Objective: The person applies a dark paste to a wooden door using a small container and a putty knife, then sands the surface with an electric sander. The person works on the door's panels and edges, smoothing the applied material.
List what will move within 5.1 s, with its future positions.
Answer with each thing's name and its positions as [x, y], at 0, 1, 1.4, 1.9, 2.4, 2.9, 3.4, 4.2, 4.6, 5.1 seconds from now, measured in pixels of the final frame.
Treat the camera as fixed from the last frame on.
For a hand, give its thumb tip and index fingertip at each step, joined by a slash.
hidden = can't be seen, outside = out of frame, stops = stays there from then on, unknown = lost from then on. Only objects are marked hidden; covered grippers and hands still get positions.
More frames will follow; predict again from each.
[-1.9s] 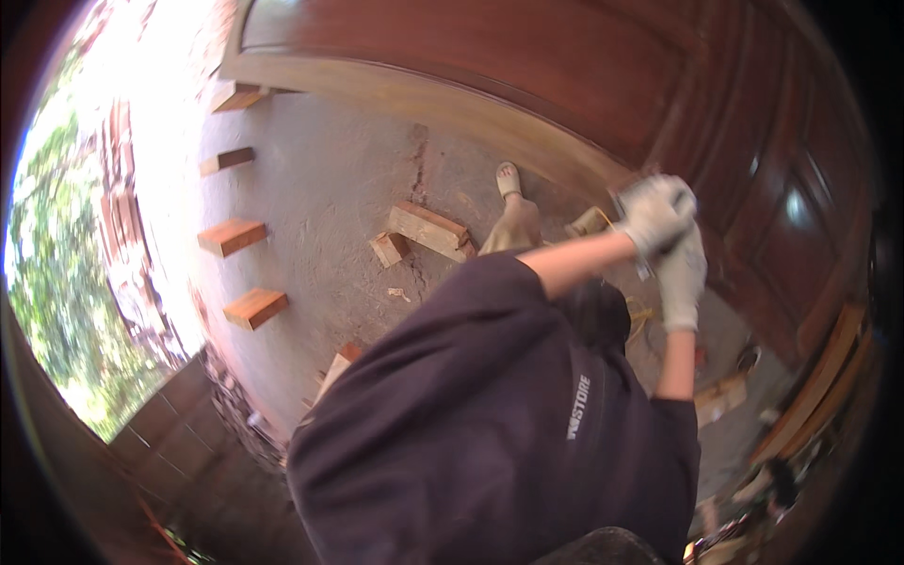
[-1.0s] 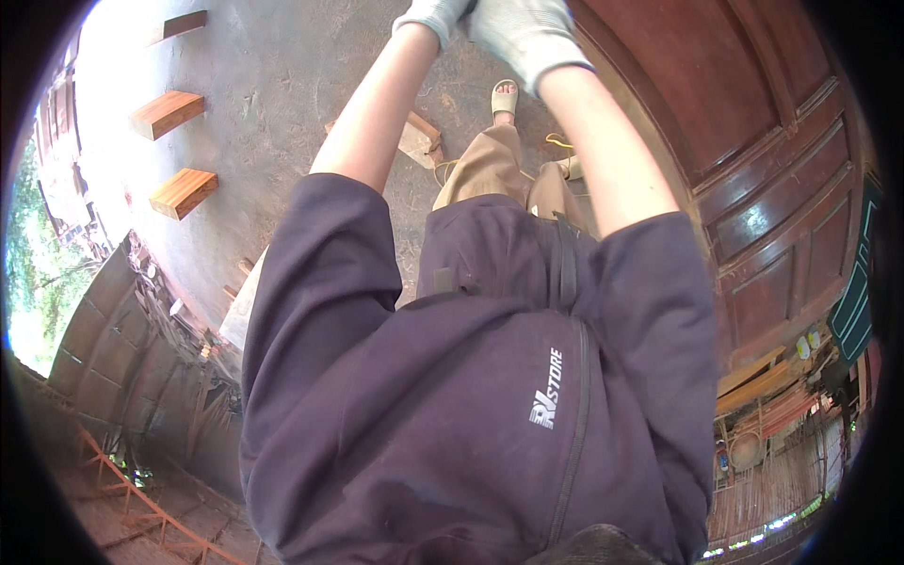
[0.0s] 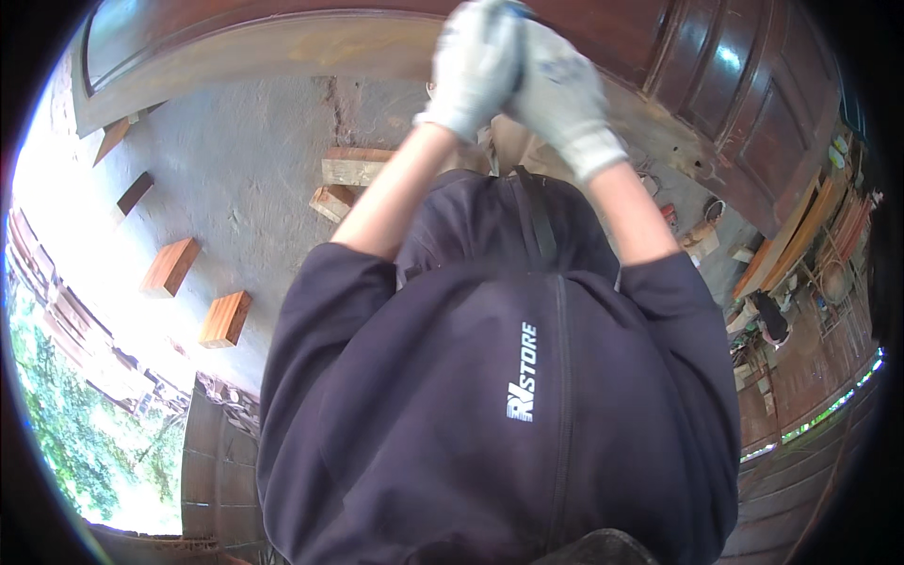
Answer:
electric sander: [511, 56] [678, 148] [664, 140] [469, 35] [682, 129] [668, 136] [684, 131] [669, 124] [672, 152] [671, 148]
left hand: [517, 39]/[519, 21] [696, 133]/[691, 123] [712, 171]/[689, 117] [467, 9]/outside [720, 168]/[699, 99] [701, 135]/[675, 113] [722, 135]/[713, 114] [707, 119]/[701, 111] [700, 145]/[690, 132] [688, 139]/[678, 124]
right hand: [505, 77]/[519, 41] [676, 155]/[687, 132] [661, 141]/[667, 113] [431, 22]/[430, 5] [694, 128]/[703, 108] [663, 150]/[674, 122] [680, 147]/[697, 125] [670, 133]/[686, 111] [670, 168]/[683, 135] [671, 165]/[677, 136]

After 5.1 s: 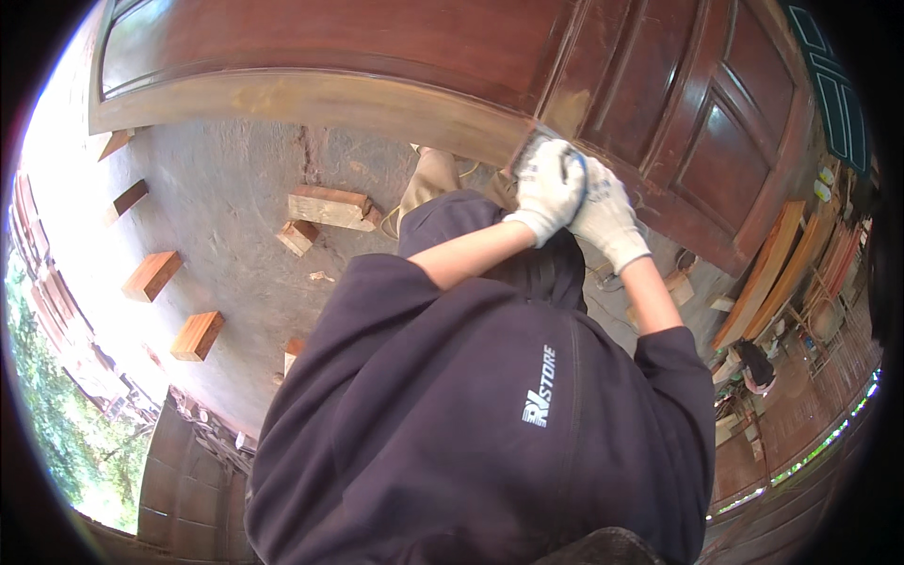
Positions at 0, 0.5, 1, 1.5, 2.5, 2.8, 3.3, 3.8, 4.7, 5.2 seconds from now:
electric sander: [559, 175] [602, 177] [522, 147] [632, 203] [572, 185] [567, 184] [567, 192] [483, 140] [528, 156] [569, 175]
left hand: [574, 161]/[566, 148] [635, 173]/[625, 164] [499, 101]/[495, 98] [563, 196]/[569, 151] [614, 180]/[609, 172] [609, 174]/[604, 168] [613, 178]/[607, 172] [500, 119]/[504, 113] [529, 127]/[525, 122] [549, 136]/[546, 129]
right hand: [563, 194]/[569, 161] [603, 198]/[615, 173] [497, 134]/[501, 113] [633, 200]/[667, 181] [561, 226]/[593, 194] [559, 226]/[574, 211] [563, 232]/[570, 217] [487, 187]/[519, 133] [515, 163]/[534, 134] [541, 189]/[567, 150]

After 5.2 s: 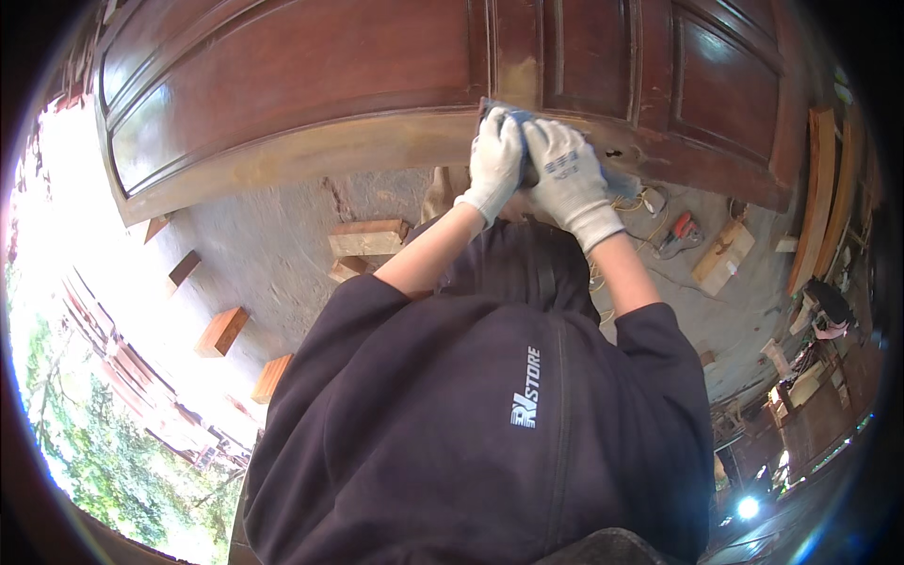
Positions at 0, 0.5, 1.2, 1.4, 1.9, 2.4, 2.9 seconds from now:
electric sander: [540, 153] [535, 150] [538, 139] [455, 156] [565, 170] [677, 170] [501, 146]
left hand: [504, 119]/[505, 114] [495, 127]/[499, 123] [516, 106]/[520, 105] [397, 135]/[397, 123] [512, 125]/[512, 119] [682, 148]/[684, 133] [421, 117]/[436, 113]
right hand: [513, 176]/[524, 128] [521, 177]/[513, 128] [527, 154]/[528, 116] [419, 161]/[417, 146] [532, 184]/[543, 150] [676, 179]/[692, 155] [479, 154]/[480, 136]

